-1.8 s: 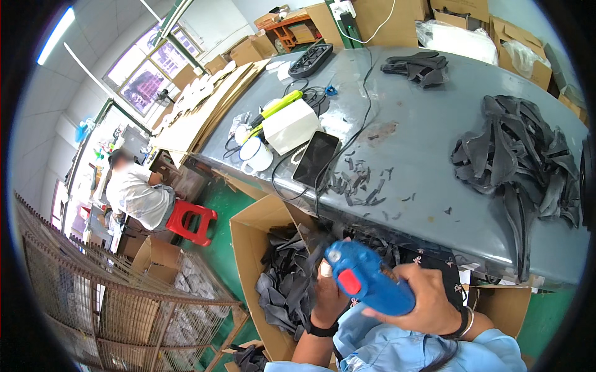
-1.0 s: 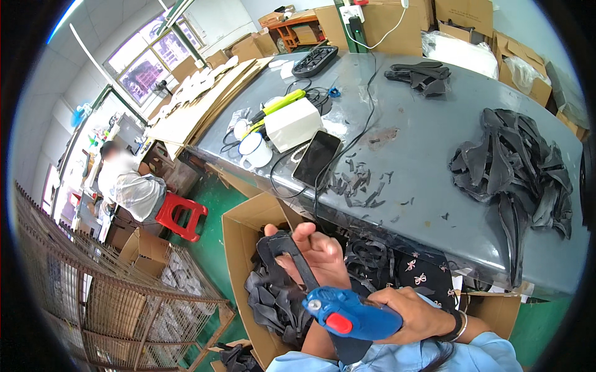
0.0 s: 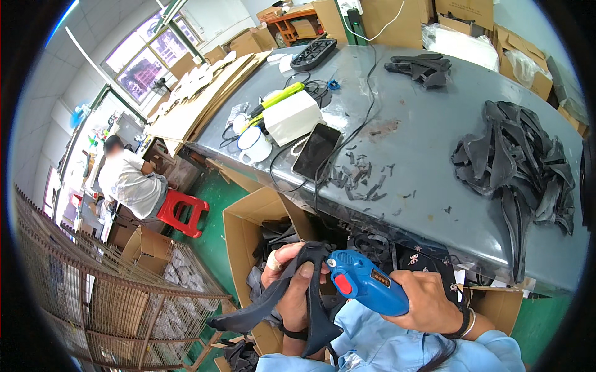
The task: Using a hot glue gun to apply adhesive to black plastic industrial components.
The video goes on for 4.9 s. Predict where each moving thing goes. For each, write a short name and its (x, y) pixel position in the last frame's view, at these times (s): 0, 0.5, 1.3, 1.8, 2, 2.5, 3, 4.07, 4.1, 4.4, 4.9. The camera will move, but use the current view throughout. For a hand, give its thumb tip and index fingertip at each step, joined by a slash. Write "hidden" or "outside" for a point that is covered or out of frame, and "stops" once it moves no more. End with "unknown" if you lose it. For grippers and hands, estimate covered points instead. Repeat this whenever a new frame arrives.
blue electric scissors: (367, 282) (378, 276) (368, 290) (373, 276) (369, 278) (366, 280) (367, 278) (405, 214) (406, 216) (388, 261) (384, 267)
black saddle-shaped cover piece: (291, 284) (255, 283) (264, 263) (293, 255) (295, 262) (297, 275) (305, 269) (358, 272) (353, 270) (298, 259) (293, 263)
left hand: (306, 261)/(298, 246) (302, 264)/(309, 244) (347, 272)/(354, 250) (293, 249)/(269, 223) (297, 255)/(273, 235) (311, 266)/(287, 242) (324, 260)/(314, 238) (351, 279)/(358, 250) (342, 267)/(349, 245) (297, 275)/(296, 252) (293, 271)/(295, 248)
right hand: (382, 314)/(388, 275) (398, 302)/(402, 271) (390, 314)/(393, 285) (391, 300)/(398, 275) (386, 304)/(393, 274) (379, 312)/(388, 278) (386, 301)/(394, 274) (394, 259)/(414, 224) (393, 261)/(414, 226) (393, 288)/(408, 261) (398, 291)/(409, 265)

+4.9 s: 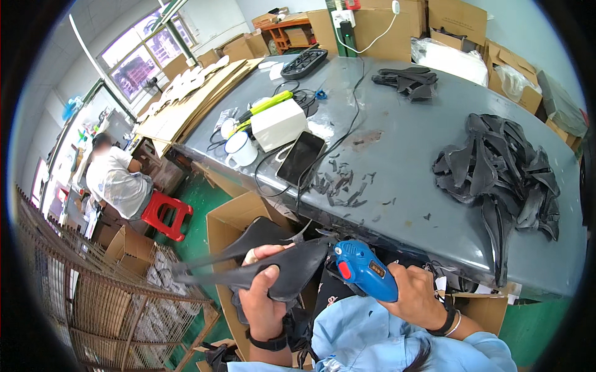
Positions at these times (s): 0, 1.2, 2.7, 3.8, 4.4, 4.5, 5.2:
blue electric scissors: (364, 270) (378, 263) (527, 273) (464, 193) (492, 205) (493, 205) (469, 194)
black saddle-shaped cover piece: (275, 262) (266, 321) hidden hidden hidden hidden hidden
black saddle-shaped cover piece: (496, 223) (496, 223) (497, 230) (395, 239) (409, 228) (411, 226) (425, 213)
left hand: (274, 269)/(276, 248) (266, 324)/(268, 323) (487, 224)/(478, 223) (334, 245)/(345, 238) (387, 217)/(375, 192) (396, 219)/(387, 197) (396, 202)/(376, 179)
right hand: (378, 294)/(388, 268) (379, 290)/(389, 265) (510, 280)/(511, 281) (446, 238)/(466, 215) (470, 240)/(483, 226) (472, 239)/(486, 225) (460, 230)/(471, 209)

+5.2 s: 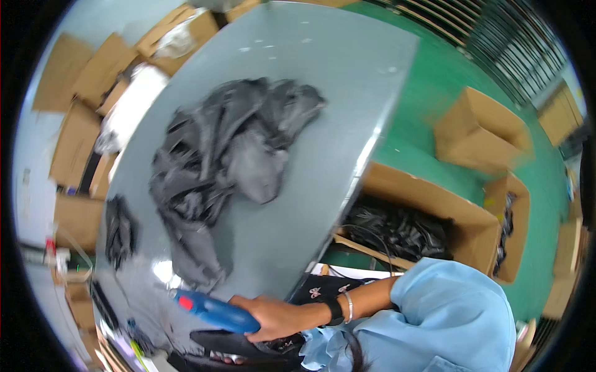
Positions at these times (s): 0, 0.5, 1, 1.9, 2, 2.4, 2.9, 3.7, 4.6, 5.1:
blue electric scissors: (214, 312) (221, 302) outside outside outside outside outside outside outside outside
black saddle-shaped cover piece: (228, 348) outside outside outside outside outside outside outside outside outside
left hand: outside/(202, 371) outside/(212, 369) outside outside outside outside outside outside outside outside
right hand: (245, 335)/(230, 308) (244, 337)/(234, 311) outside outside outside outside outside outside outside outside

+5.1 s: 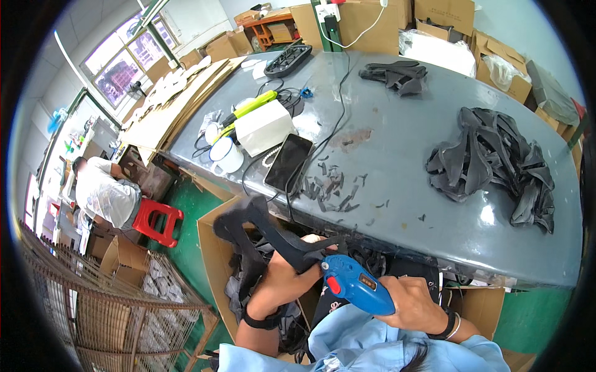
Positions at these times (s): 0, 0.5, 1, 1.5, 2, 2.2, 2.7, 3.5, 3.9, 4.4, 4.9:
blue electric scissors: (358, 285) (350, 284) (342, 285) (360, 275) (364, 275) (369, 275) (360, 286) (355, 277) (351, 278) (350, 276) (346, 284)
black saddle-shaped cover piece: (275, 244) (295, 254) (288, 265) (283, 275) (272, 282) (252, 268) (241, 263) (281, 247) (286, 262) (290, 263) (301, 265)
left hand: (324, 265)/(331, 246) (352, 261)/(352, 249) (281, 249)/(276, 219) (298, 255)/(290, 231) (318, 264)/(318, 245) (307, 261)/(316, 242) (323, 269)/(329, 253) (276, 242)/(258, 220) (293, 259)/(273, 237) (295, 258)/(286, 234) (318, 265)/(324, 248)
right hand: (375, 310)/(381, 282) (363, 320)/(368, 282) (358, 317)/(360, 279) (371, 305)/(382, 277) (379, 307)/(384, 275) (385, 302)/(391, 274) (382, 312)/(383, 284) (371, 305)/(377, 279) (365, 307)/(372, 280) (368, 301)/(374, 277) (365, 309)/(369, 282)

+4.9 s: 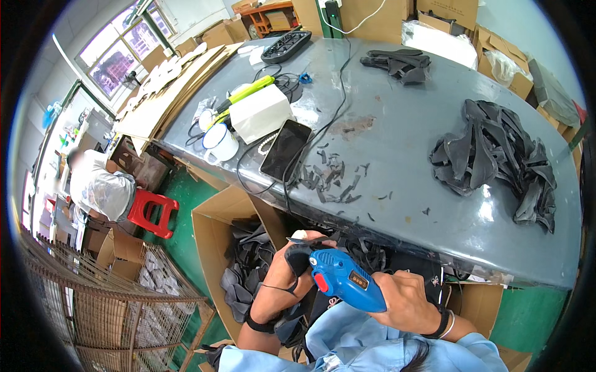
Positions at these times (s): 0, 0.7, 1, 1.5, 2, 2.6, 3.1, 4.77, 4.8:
blue electric scissors: (347, 280) (405, 198) (372, 252) (362, 262) (362, 271) (376, 260) (373, 263) (441, 209) (440, 210)
black saddle-shaped cover piece: (300, 260) (347, 263) (288, 242) (272, 248) (261, 233) (242, 291) hidden hidden hidden
black saddle-shaped cover piece: (468, 157) (468, 157) (468, 157) (468, 157) (468, 157) (468, 157) (468, 157) (375, 258) (370, 247)
left hand: (318, 260)/(325, 243) (352, 277)/(364, 243) (283, 261)/(292, 234) (270, 267)/(275, 245) (296, 250)/(292, 232) (242, 295)/(244, 293) (327, 210)/(334, 207) (362, 246)/(360, 234) (353, 242)/(353, 233)
right hand: (368, 307)/(373, 279) (389, 243)/(400, 221) (366, 285)/(392, 257) (371, 289)/(384, 263) (378, 296)/(385, 272) (379, 288)/(389, 265) (381, 291)/(394, 265) (423, 257)/(439, 230) (421, 257)/(438, 230)

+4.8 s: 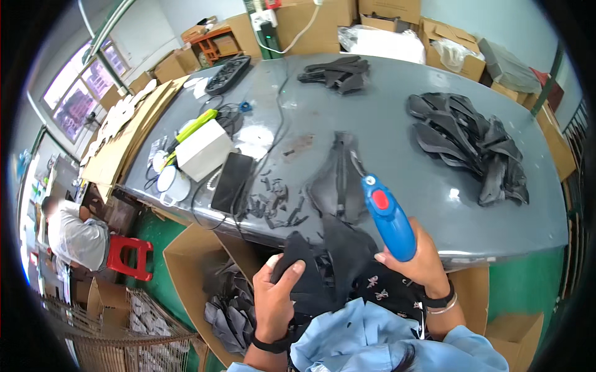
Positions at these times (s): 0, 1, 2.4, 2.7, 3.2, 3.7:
blue electric scissors: (388, 218) (324, 276) (318, 288) (326, 283) (324, 286) (323, 289)
black saddle-shaped cover piece: (326, 265) (309, 270) (230, 296) (215, 289) (226, 293) (229, 299)
left hand: (300, 265)/(301, 256) (292, 284)/(280, 265) (232, 291)/(234, 260) (223, 277)/(238, 255) (252, 273)/(244, 252) (249, 279)/(241, 260)
right hand: (376, 268)/(391, 237) (329, 310)/(346, 276) (321, 322)/(338, 288) (335, 312)/(347, 283) (342, 310)/(345, 284) (336, 315)/(345, 289)

